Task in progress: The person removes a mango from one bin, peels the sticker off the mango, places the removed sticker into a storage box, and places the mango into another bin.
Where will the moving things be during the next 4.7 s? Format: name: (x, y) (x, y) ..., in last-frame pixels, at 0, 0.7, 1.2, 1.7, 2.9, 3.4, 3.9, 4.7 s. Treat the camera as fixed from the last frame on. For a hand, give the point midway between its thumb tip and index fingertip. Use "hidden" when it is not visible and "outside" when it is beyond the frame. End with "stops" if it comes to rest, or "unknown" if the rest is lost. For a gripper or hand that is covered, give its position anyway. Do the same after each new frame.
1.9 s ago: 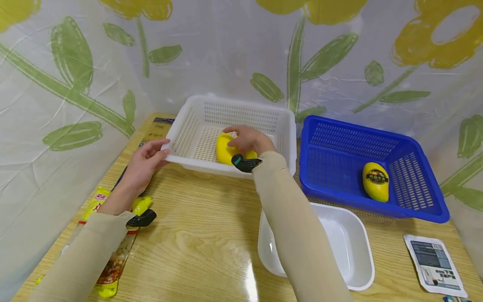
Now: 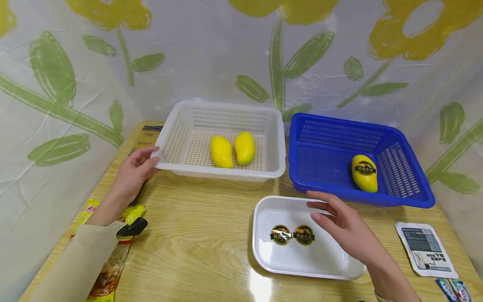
left hand: (157, 153) (157, 154) (156, 153) (156, 136) (238, 123) (297, 132) (326, 143) (345, 142)
right hand: (303, 203) (331, 214) (362, 210) (379, 211) (412, 194) stops

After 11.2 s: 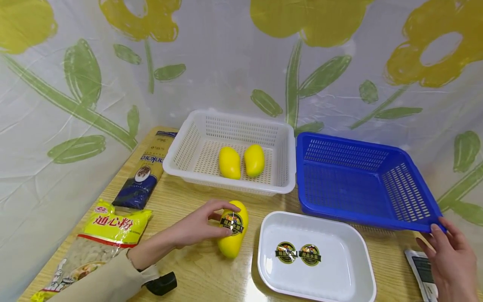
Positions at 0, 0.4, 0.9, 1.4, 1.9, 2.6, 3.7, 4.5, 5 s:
right hand: (427, 217) (429, 217) (434, 201) (326, 188) (269, 205) (238, 215) (230, 220) stops

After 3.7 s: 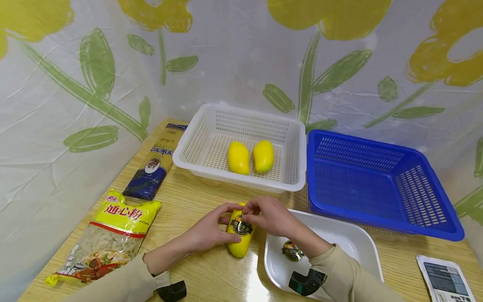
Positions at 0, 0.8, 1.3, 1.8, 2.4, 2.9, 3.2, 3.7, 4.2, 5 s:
round black and gold sticker: (241, 225) (242, 226) (241, 227) (241, 227) (243, 228) (243, 229) (243, 231) (273, 222) (310, 236) (339, 261)
right hand: (237, 216) (239, 216) (239, 215) (240, 217) (242, 222) (242, 223) (243, 228) (273, 214) (307, 229) (329, 253)

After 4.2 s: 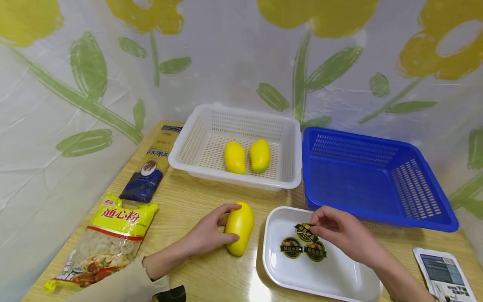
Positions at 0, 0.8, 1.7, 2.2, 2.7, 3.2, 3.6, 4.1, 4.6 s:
round black and gold sticker: (306, 232) (336, 256) stops
right hand: (304, 226) (326, 249) (330, 248) (326, 248) (326, 247) (328, 246) (328, 245) (328, 245) (323, 246)

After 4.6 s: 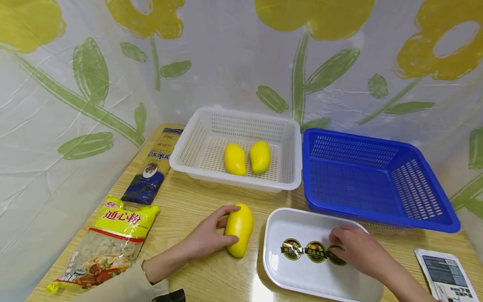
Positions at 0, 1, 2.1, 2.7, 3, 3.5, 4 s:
yellow mango: (239, 230) (239, 228) (235, 230) (235, 229) (238, 225) (232, 222) (232, 225)
left hand: (234, 222) (233, 220) (168, 157) (173, 157) stops
right hand: (323, 247) (305, 246) (238, 217) (226, 219) (224, 219) (219, 223) (217, 225)

